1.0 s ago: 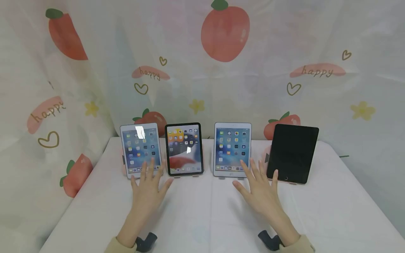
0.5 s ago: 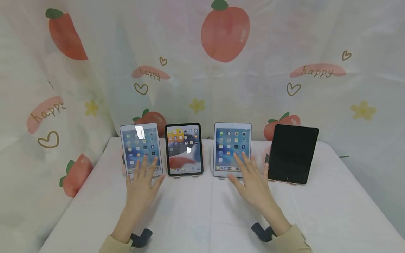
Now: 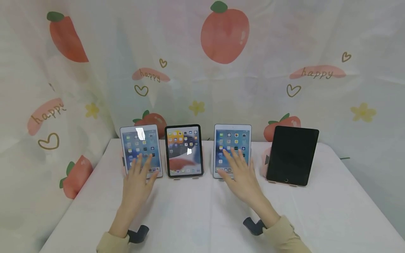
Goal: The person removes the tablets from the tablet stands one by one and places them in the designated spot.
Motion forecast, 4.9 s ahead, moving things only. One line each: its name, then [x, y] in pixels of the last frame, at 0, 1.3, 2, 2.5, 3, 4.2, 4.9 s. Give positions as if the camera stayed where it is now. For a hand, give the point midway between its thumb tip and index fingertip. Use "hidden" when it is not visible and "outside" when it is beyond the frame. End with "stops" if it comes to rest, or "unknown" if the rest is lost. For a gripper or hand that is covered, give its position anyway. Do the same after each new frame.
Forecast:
left hand: [162, 163] [149, 157] [141, 150] [136, 144] [131, 139] [127, 131] [128, 132]
right hand: [228, 160] [197, 152] [183, 149] [176, 145] [168, 136] [163, 132] [164, 132]

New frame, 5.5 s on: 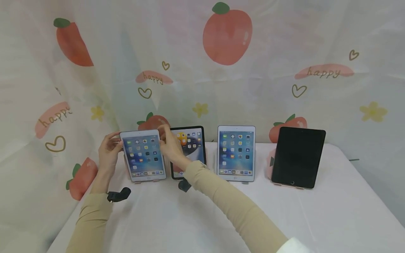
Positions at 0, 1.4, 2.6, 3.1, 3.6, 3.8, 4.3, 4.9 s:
white tablet: [143, 155] [140, 173] [136, 201] [135, 206] [134, 211] [133, 213] stops
left hand: [130, 137] [126, 149] [129, 172] [130, 177] [130, 183] [132, 185] [133, 187] [133, 188]
right hand: [166, 135] [167, 148] [167, 174] [167, 178] [166, 184] [166, 186] [165, 189] [166, 189]

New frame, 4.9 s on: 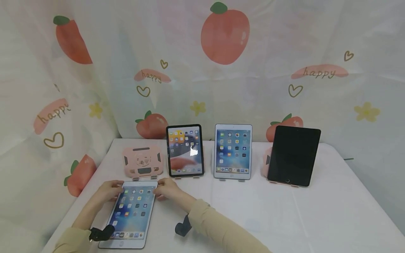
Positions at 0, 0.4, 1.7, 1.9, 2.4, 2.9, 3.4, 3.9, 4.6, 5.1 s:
left hand: [131, 185] [130, 180] [158, 160] [161, 156] [168, 146] [173, 138] [173, 134] stops
right hand: [163, 187] [171, 186] [206, 162] [208, 157] [210, 142] [209, 132] stops

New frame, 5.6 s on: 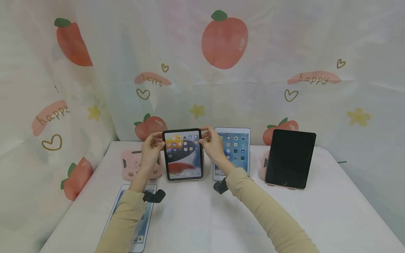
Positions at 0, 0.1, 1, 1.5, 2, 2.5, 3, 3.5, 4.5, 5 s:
black-framed tablet with lit screen: [183, 154] [183, 154] [183, 167] [183, 179] [183, 189] [182, 199] [181, 204] [180, 210] [180, 214] [181, 214]
left hand: [171, 138] [170, 137] [170, 147] [169, 156] [170, 164] [169, 172] [169, 179] [170, 184] [171, 189] [172, 188]
right hand: [207, 134] [207, 134] [208, 144] [209, 154] [209, 164] [208, 172] [207, 178] [207, 182] [207, 188] [207, 188]

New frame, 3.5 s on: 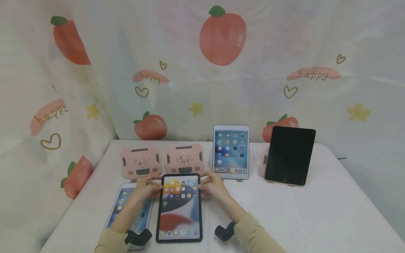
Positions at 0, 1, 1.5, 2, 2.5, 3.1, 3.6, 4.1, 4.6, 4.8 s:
left hand: [169, 182] [171, 187] [172, 186] [172, 185] [181, 182] [193, 177] [204, 168] [211, 156] [215, 147] [216, 144]
right hand: [207, 180] [206, 186] [207, 186] [208, 186] [214, 184] [231, 176] [243, 169] [252, 158] [257, 145] [258, 141]

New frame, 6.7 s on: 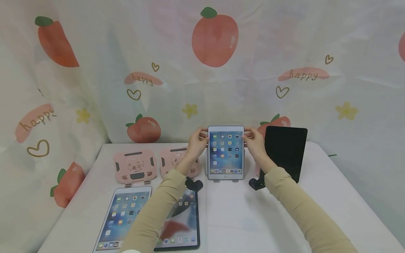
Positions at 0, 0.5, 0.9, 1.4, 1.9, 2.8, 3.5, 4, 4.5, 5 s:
white tablet: [226, 153] [226, 153] [227, 153] [227, 156] [229, 163] [231, 186] [231, 199] [232, 207] [232, 212] [231, 215]
left hand: [216, 133] [216, 134] [216, 134] [216, 137] [216, 144] [217, 161] [215, 172] [216, 179] [217, 183] [216, 188]
right hand: [250, 132] [251, 133] [252, 133] [254, 136] [255, 142] [257, 159] [255, 170] [256, 177] [255, 183] [253, 186]

